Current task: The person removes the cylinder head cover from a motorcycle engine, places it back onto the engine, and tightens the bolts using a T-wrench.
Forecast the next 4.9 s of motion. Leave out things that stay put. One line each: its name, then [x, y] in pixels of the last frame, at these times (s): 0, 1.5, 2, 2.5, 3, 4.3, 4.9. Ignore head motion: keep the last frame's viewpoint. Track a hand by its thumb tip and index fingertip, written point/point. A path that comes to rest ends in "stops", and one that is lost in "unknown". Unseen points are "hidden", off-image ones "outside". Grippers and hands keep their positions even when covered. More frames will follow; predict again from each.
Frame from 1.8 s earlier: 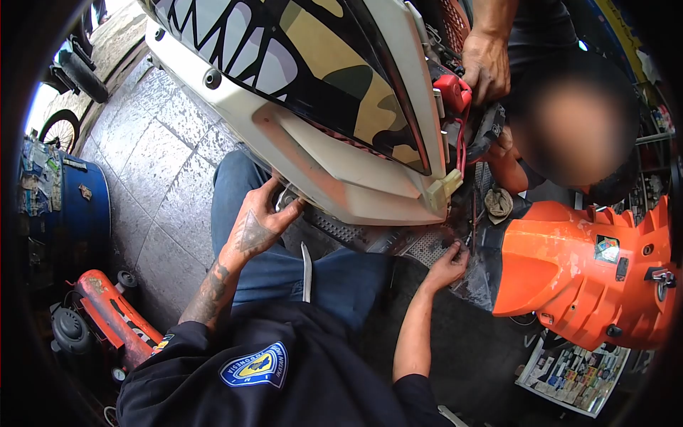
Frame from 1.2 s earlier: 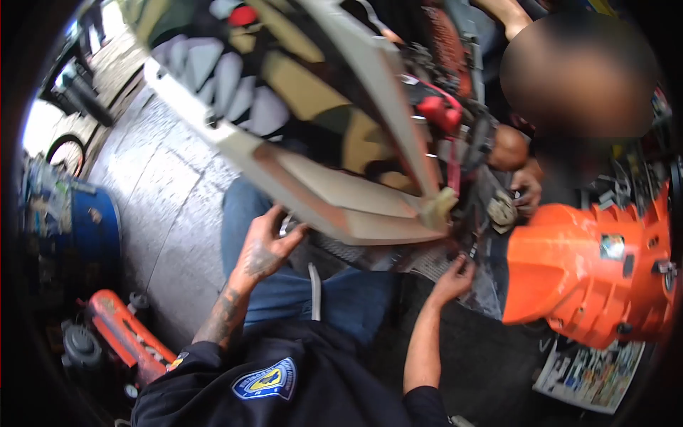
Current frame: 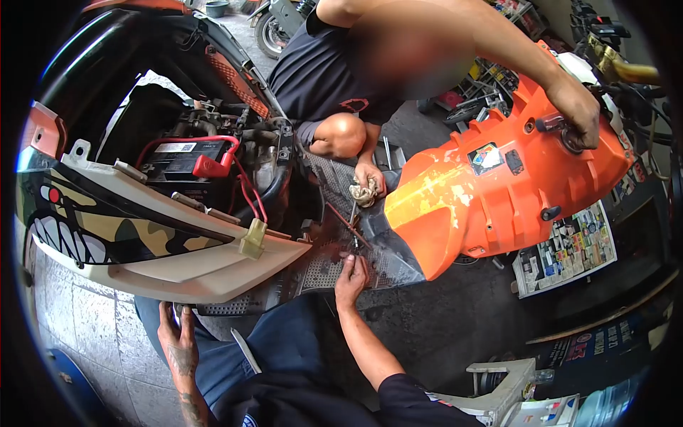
right hand: [352, 256]/[345, 256] [356, 261]/[346, 267] [355, 258]/[351, 262] [347, 258]/[359, 247] [344, 259]/[355, 249] unknown

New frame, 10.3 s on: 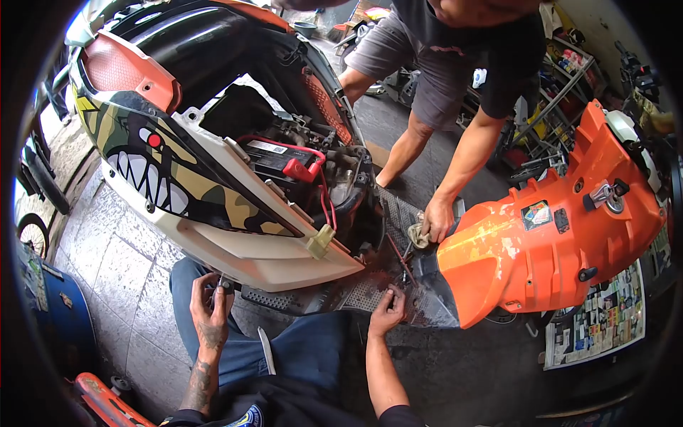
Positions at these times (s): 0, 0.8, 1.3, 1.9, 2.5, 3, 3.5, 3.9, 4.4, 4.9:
left hand: [219, 287]/[218, 277] [220, 288]/[218, 277] [220, 287]/[218, 277] [221, 290]/[215, 279] [220, 289]/[214, 279] [221, 290]/[214, 279] [221, 290]/[214, 278] [220, 289]/[214, 278] [221, 290]/[215, 279] [235, 297]/[218, 280]

